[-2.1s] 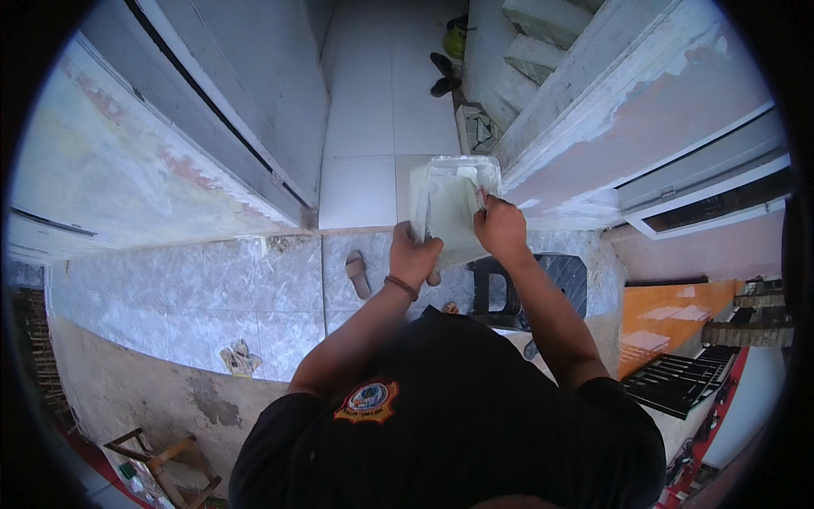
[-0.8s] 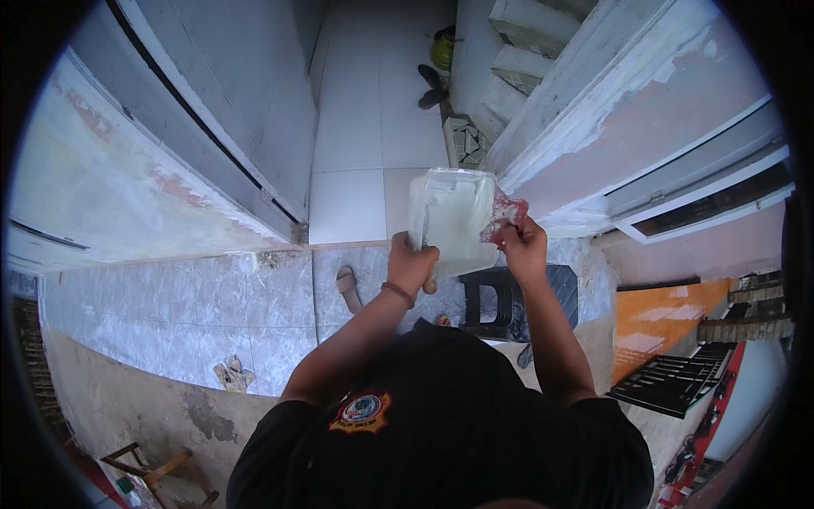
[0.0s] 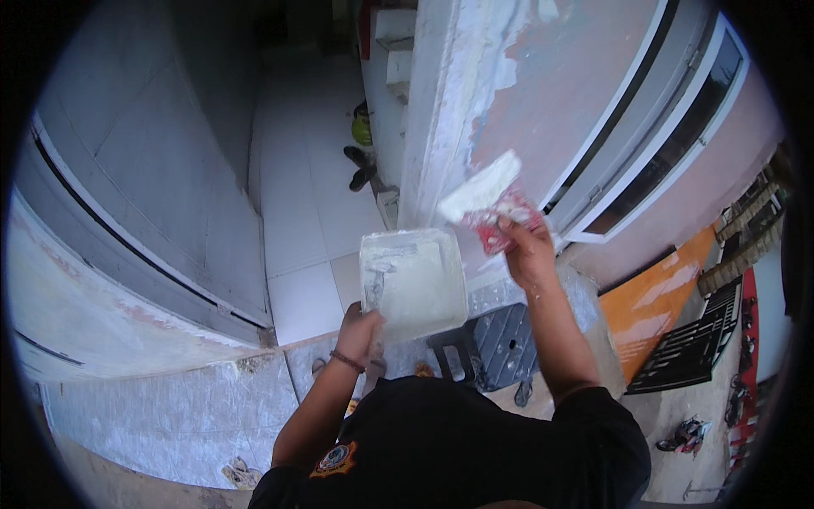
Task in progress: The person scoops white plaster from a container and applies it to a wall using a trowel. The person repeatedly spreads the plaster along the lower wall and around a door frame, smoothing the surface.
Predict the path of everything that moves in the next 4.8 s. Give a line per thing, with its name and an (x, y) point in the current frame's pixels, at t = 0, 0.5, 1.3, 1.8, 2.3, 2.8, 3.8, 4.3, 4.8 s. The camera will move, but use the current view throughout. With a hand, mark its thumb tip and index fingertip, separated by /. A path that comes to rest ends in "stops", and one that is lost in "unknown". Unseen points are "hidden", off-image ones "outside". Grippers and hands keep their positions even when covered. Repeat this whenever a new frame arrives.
clear plastic plaster tray with putty knife: (413, 282) (418, 285) (418, 290) (414, 293) (419, 294) (416, 299) (418, 298) (415, 293) (411, 299)
red plastic scraper: (491, 204) (494, 52) (517, 79) (514, 105) (492, 137) (490, 160) (471, 162) (495, 79) (478, 203)
left hand: (380, 316)/(379, 304) (396, 325)/(390, 310) (397, 329)/(391, 314) (392, 332)/(389, 318) (395, 330)/(392, 314) (394, 337)/(390, 323) (398, 336)/(393, 323) (395, 331)/(389, 318) (393, 339)/(386, 327)
right hand: (504, 223)/(499, 199) (519, 79)/(501, 64) (533, 114)/(518, 94) (526, 134)/(511, 120) (503, 168)/(490, 151) (505, 182)/(488, 171) (485, 185)/(467, 173) (517, 108)/(494, 85) (489, 227)/(474, 212)

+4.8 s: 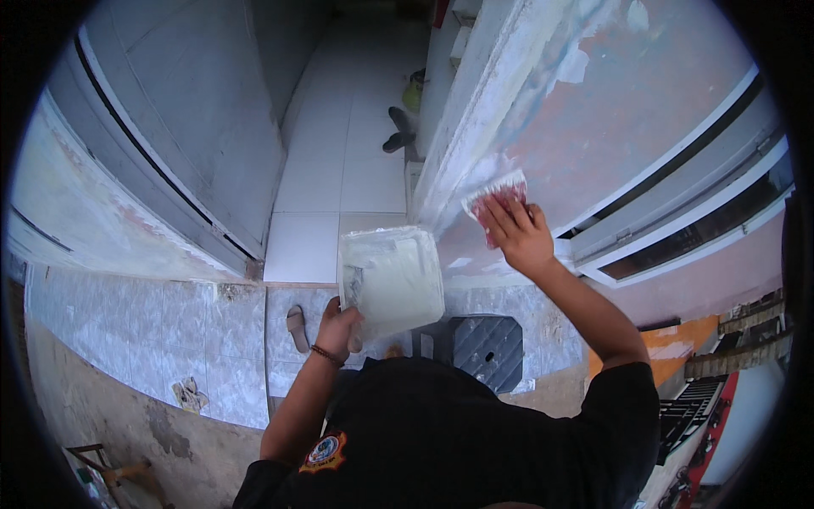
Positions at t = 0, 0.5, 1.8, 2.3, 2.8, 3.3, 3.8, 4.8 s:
clear plastic plaster tray with putty knife: (392, 279) (387, 284) (327, 268) (320, 276) (278, 286) (277, 305) (322, 296) (293, 365)
red plastic scraper: (495, 201) (509, 191) (379, 293) (396, 259) (456, 254) (546, 357) (527, 353) hidden
left hand: (358, 315)/(357, 300) (353, 318)/(355, 303) (304, 304)/(310, 289) (279, 319)/(285, 310) (259, 326)/(263, 327) (252, 343)/(262, 331) (326, 333)/(325, 308) (290, 401)/(290, 390)
right hand: (499, 230)/(488, 209) (513, 220)/(506, 199) (400, 305)/(379, 298) (409, 280)/(395, 268) (456, 262)/(457, 249) (549, 364)/(546, 364) (539, 353)/(527, 349) (504, 331)/(512, 329)

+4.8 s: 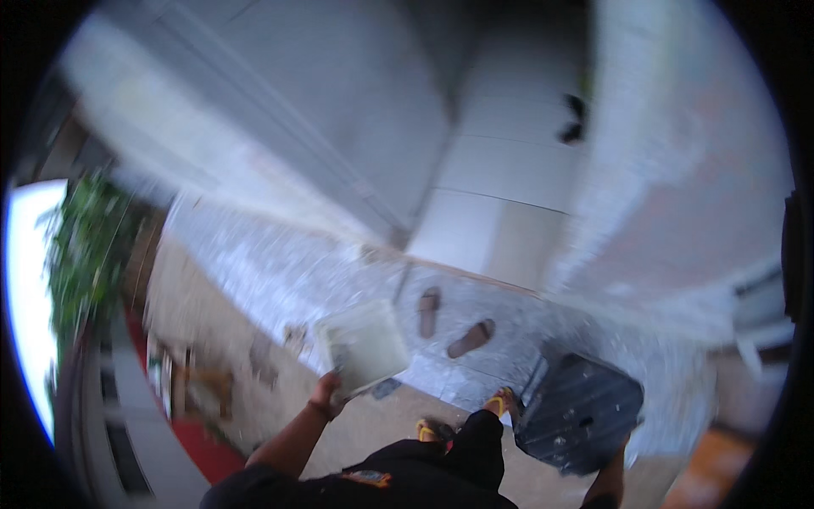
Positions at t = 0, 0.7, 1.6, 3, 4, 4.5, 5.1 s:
clear plastic plaster tray with putty knife: (362, 345) (299, 410) (254, 410) (215, 271) (212, 165) (210, 154) (175, 183)
red plastic scraper: hidden hidden (456, 296) (369, 291) (296, 351) (269, 175) (206, 129)
black plastic stool: (579, 415) (524, 367) (396, 320) (97, 236) stops
left hand: (337, 378)/(348, 368) (300, 442)/(303, 436) (258, 437)/(262, 432) (200, 290)/(209, 288) (200, 173)/(206, 175) (199, 159)/(209, 161) (166, 176)/(179, 172)
right hand: (622, 397)/(633, 398) (575, 387)/(587, 376) (445, 294)/(443, 297) (371, 291)/(367, 293) (291, 361)/(294, 357) (266, 183)/(269, 182) (199, 130)/(211, 122)

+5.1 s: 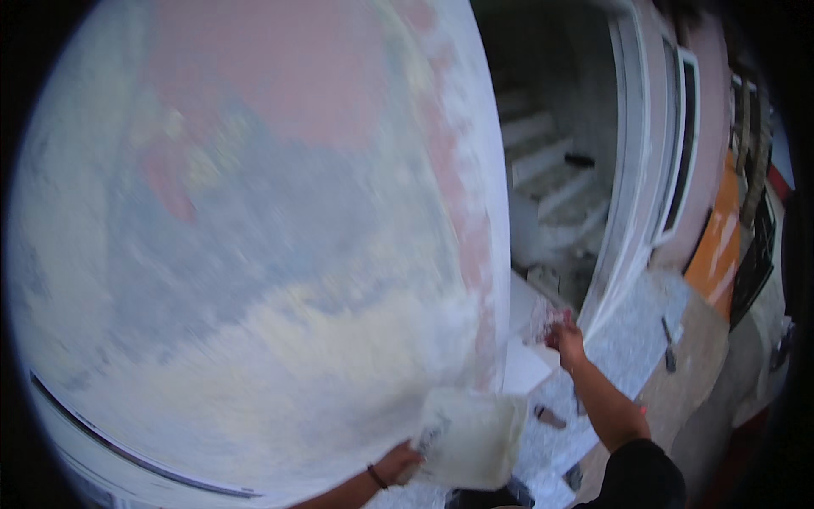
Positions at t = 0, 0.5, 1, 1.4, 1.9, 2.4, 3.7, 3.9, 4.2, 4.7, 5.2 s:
clear plastic plaster tray with putty knife: (469, 439) (444, 464) hidden hidden hidden hidden hidden hidden hidden hidden hidden
red plastic scraper: (549, 324) (586, 322) hidden hidden hidden hidden hidden hidden hidden hidden hidden
left hand: (421, 456)/(429, 442) outside/(399, 497) unknown
right hand: (554, 324)/(553, 317) (631, 298)/(609, 333) unknown

